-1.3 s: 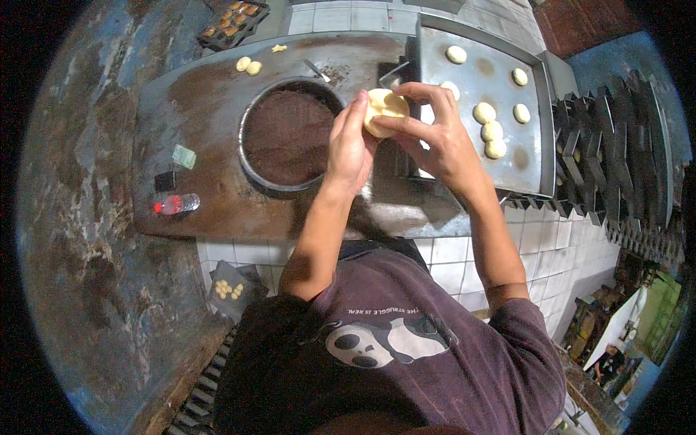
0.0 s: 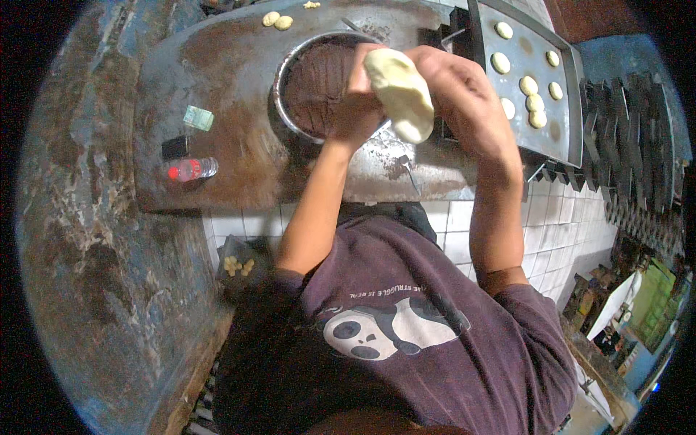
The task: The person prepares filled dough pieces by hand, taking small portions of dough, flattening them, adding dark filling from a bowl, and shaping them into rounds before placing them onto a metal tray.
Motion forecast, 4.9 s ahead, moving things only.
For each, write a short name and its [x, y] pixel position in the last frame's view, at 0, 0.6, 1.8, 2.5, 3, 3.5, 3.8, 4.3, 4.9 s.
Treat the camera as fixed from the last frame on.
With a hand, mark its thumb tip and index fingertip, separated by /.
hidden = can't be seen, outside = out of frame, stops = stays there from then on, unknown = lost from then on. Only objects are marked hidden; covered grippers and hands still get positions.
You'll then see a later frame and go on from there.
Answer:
pale dough piece: [400, 92] [305, 153] [267, 175] [282, 148] [308, 142] [348, 146] [355, 131] [359, 122] [399, 89]
small metal spoon: [410, 174] [403, 181] [308, 107] [293, 142] [419, 180] stops
left hand: [396, 78]/[390, 55] [311, 156]/[306, 144] [282, 171]/[274, 164] [301, 144]/[293, 139] [340, 146]/[328, 148] [369, 175]/[375, 139] [367, 160]/[365, 133] [345, 131]/[356, 110] [422, 93]/[402, 67]
right hand: [410, 64]/[391, 71] [404, 187]/[409, 180] [325, 113]/[315, 101] [333, 148]/[307, 132] [421, 182]/[428, 174] [369, 178]/[353, 137] [371, 146]/[366, 126] [374, 140]/[368, 109] [440, 94]/[421, 83]

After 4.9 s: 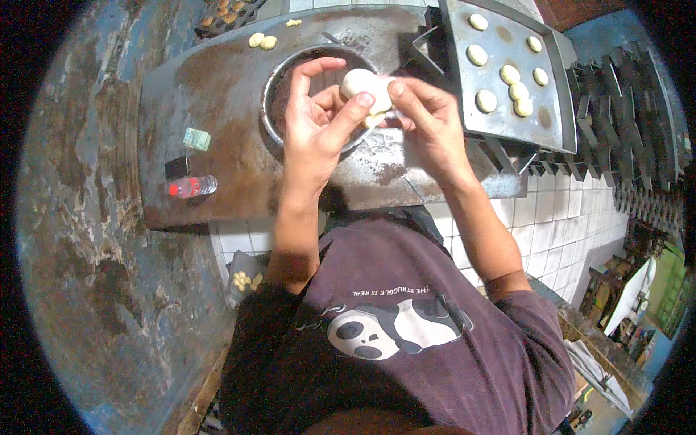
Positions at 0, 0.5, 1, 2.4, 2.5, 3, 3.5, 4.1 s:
pale dough piece: [367, 94] [469, 98] [492, 88] [502, 33] [502, 33] [502, 33] [499, 34] [584, 137]
left hand: [367, 92]/[349, 71] [532, 109]/[522, 71] [531, 90]/[532, 55] [443, 70]/[420, 42] [469, 73]/[453, 46] [521, 75]/[511, 52] [498, 40]/[494, 28] [571, 139]/[578, 121]
right hand: [390, 91]/[374, 84] [491, 95]/[482, 81] [540, 109]/[538, 87] [533, 20]/[521, 11] [538, 48]/[531, 34] [534, 121]/[533, 105] [547, 160]/[546, 150] [579, 152]/[590, 130]

